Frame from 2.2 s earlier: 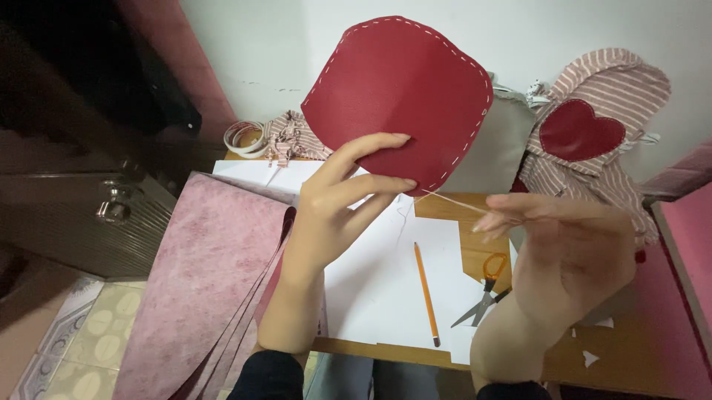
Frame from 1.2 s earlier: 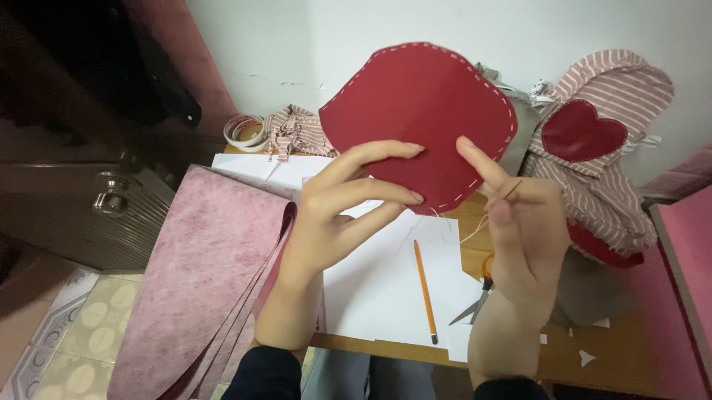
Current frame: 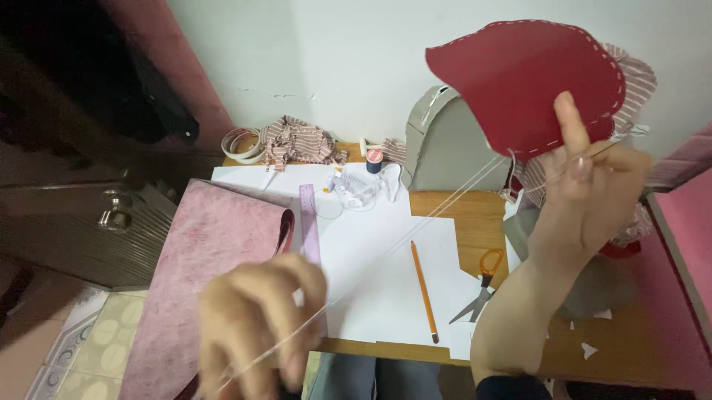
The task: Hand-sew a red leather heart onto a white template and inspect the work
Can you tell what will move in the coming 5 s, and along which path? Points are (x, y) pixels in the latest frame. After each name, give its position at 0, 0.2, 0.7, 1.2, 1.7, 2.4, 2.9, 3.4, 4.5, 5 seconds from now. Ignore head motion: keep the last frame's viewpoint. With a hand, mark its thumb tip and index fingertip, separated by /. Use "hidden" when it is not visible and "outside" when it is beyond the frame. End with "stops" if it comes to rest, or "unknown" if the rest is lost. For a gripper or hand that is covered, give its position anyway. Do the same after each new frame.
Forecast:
red leather piece with white stitching: (534, 87) (557, 80) (591, 80) (654, 71) (679, 73) (668, 78) (628, 81) (431, 125) (365, 108) (356, 99)
sewing needle with white thread: (601, 150) (618, 143) (651, 149) (704, 165) outside outside (694, 190) (521, 182) (539, 200) (513, 193)
left hand: outside/(264, 399) outside/(183, 387) outside (216, 283)/(251, 229) (271, 205)/(269, 216) (281, 202)/(280, 213) (308, 190)/(308, 185) (353, 190)/(377, 175) (369, 167)/(377, 201) (368, 164)/(377, 199)
right hand: (580, 151)/(585, 166) (601, 151)/(605, 161) (638, 152)/(634, 161) (695, 172)/(689, 170) outside/(706, 178) (710, 181)/(697, 182) (682, 186)/(669, 190) (496, 187)/(492, 211) (522, 206)/(516, 205) (505, 201)/(497, 209)

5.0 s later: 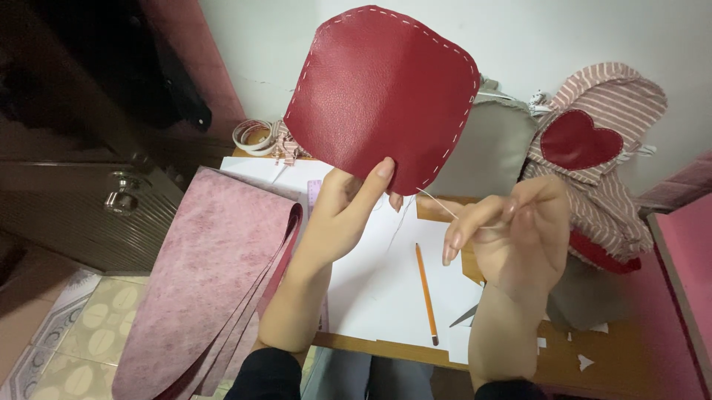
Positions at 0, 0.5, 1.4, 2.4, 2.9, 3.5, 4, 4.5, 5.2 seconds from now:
red leather piece with white stitching: (384, 98) (390, 99) (416, 112) (419, 126) (408, 118) (391, 105) (378, 104) (381, 103) (378, 99)
sewing needle with white thread: (532, 200) (514, 193) (547, 198) (556, 211) (549, 182) (521, 185) (488, 184) (504, 182) (549, 193)
left hand: (390, 162)/(396, 197) (389, 165)/(391, 199) (390, 178)/(398, 216) (392, 197)/(393, 233) (390, 183)/(399, 215) (376, 165)/(386, 203) (368, 162)/(370, 190) (372, 165)/(385, 197) (372, 166)/(392, 198)
right hand: (524, 207)/(513, 215) (504, 206)/(496, 214) (529, 202)/(513, 214) (545, 208)/(543, 196) (534, 187)/(527, 192) (514, 194)/(506, 205) (485, 196)/(479, 212) (498, 194)/(488, 202) (536, 199)/(516, 205)

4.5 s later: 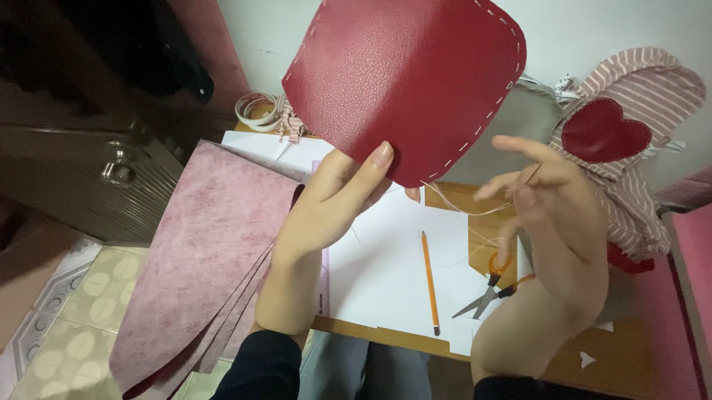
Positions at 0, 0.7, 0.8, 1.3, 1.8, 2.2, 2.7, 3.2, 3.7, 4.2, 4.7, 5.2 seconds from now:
red leather piece with white stitching: (405, 78) (401, 73) (406, 73) (438, 95) (438, 98) (422, 77) (365, 51) (348, 45) (388, 56) (476, 103) (513, 121) (538, 116)
sewing needle with white thread: (533, 174) (584, 189) (583, 190) (569, 187) (576, 186) (576, 193) (582, 228) (612, 234) (556, 215) (542, 178) (555, 196) (570, 206)
left hand: (390, 148)/(402, 184) (390, 149)/(408, 186) (391, 145)/(396, 187) (419, 168)/(421, 186) (426, 173)/(427, 184) (415, 160)/(409, 193) (384, 142)/(392, 184) (372, 129)/(383, 179) (384, 140)/(366, 178) (456, 202)/(444, 205) (461, 226)/(474, 216) (445, 230)/(465, 239)
right hand: (525, 187)/(512, 195) (569, 195)/(544, 200) (563, 197)/(535, 201) (549, 199)/(547, 203) (559, 197)/(556, 202) (556, 203)/(558, 199) (572, 233)/(563, 223) (608, 221)/(600, 230) (609, 231)/(597, 202) (523, 191)/(516, 195) (531, 196)/(530, 200) (554, 205)/(548, 203)

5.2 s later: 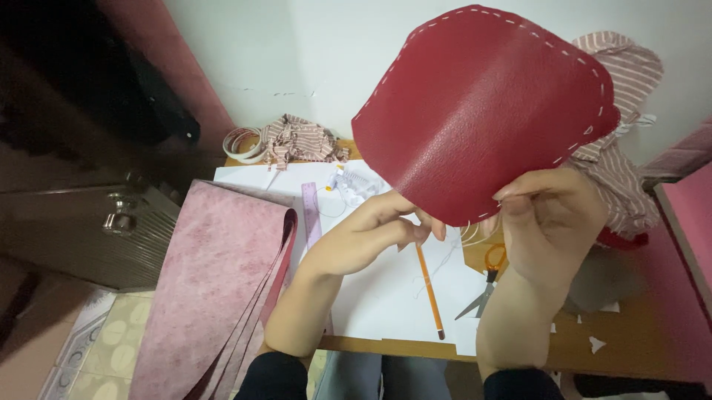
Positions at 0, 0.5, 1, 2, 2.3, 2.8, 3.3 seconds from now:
red leather piece with white stitching: (483, 113) (495, 109) (555, 81) (473, 111) (514, 96) (563, 97) (582, 80)
sewing needle with white thread: (527, 193) (539, 195) (567, 165) (504, 194) (542, 186) (580, 182) (603, 163)
left hand: (418, 232)/(437, 238) (384, 252)/(389, 265) (263, 387)/(255, 375) (443, 236)/(450, 216) (403, 257)/(417, 265) (338, 254)/(343, 263) (204, 387)/(240, 392)
right hand: (510, 194)/(510, 193) (519, 193)/(518, 193) (548, 164)/(551, 164) (477, 188)/(476, 190) (522, 186)/(524, 185) (566, 184)/(561, 181) (582, 166)/(575, 166)

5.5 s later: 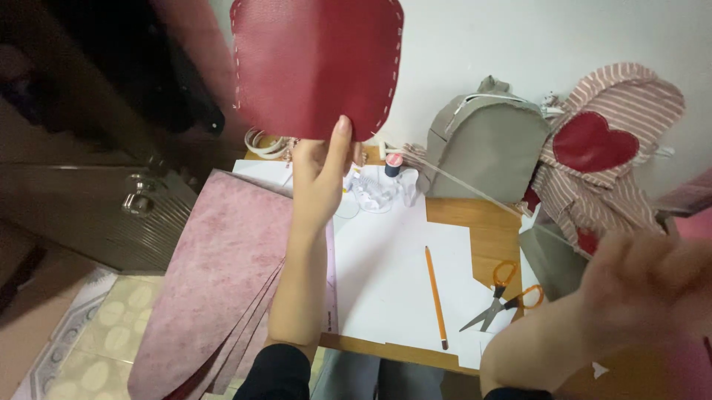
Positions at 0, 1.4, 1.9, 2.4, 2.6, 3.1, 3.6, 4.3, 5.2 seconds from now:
red leather piece with white stitching: (317, 58) (206, 64) (191, 88) (176, 75) (256, 48) (401, 90) (438, 109) (450, 115) (441, 112)
sewing needle with white thread: (623, 267) hidden hidden hidden hidden (436, 227) (451, 239) stops
left hand: (344, 119)/(356, 166) (248, 101)/(268, 117) (229, 110)/(248, 121) (224, 107)/(244, 122) (297, 119)/(318, 146) (400, 180)/(403, 216) (420, 206)/(414, 228) stops

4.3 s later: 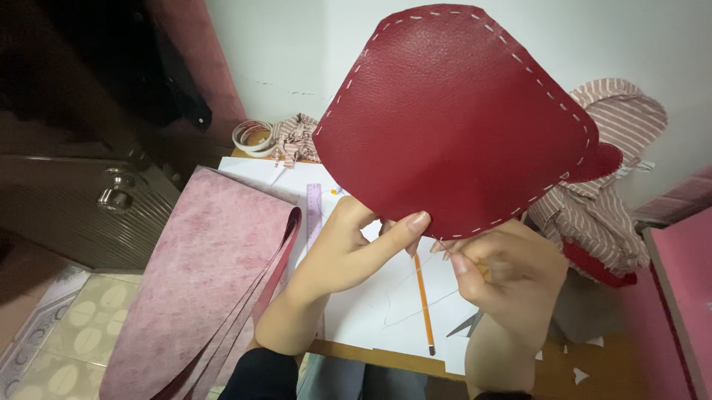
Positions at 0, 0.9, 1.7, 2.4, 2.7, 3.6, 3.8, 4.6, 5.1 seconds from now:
red leather piece with white stitching: (454, 124) (445, 122) (443, 119) (445, 141) (447, 146) (430, 126) (432, 127) (432, 140) (435, 141)
sewing needle with white thread: (447, 248) (447, 243) (451, 239) hidden hidden (461, 235) (470, 239) (487, 249) (479, 258)
left hand: (423, 218)/(415, 239) (419, 217)/(415, 240) (424, 222)/(421, 242) (432, 239)/(441, 226) (432, 239)/(446, 217) (427, 226)/(435, 249) (431, 229)/(437, 258) (437, 236)/(443, 262) (437, 237)/(443, 271)
right hand: (452, 252)/(454, 264) (456, 249)/(457, 262) (458, 246)/(463, 258) (485, 231)/(486, 250) (472, 238)/(475, 241) (477, 224)/(481, 246) (490, 238)/(482, 246) (502, 244)/(493, 252) (505, 269)/(498, 261)

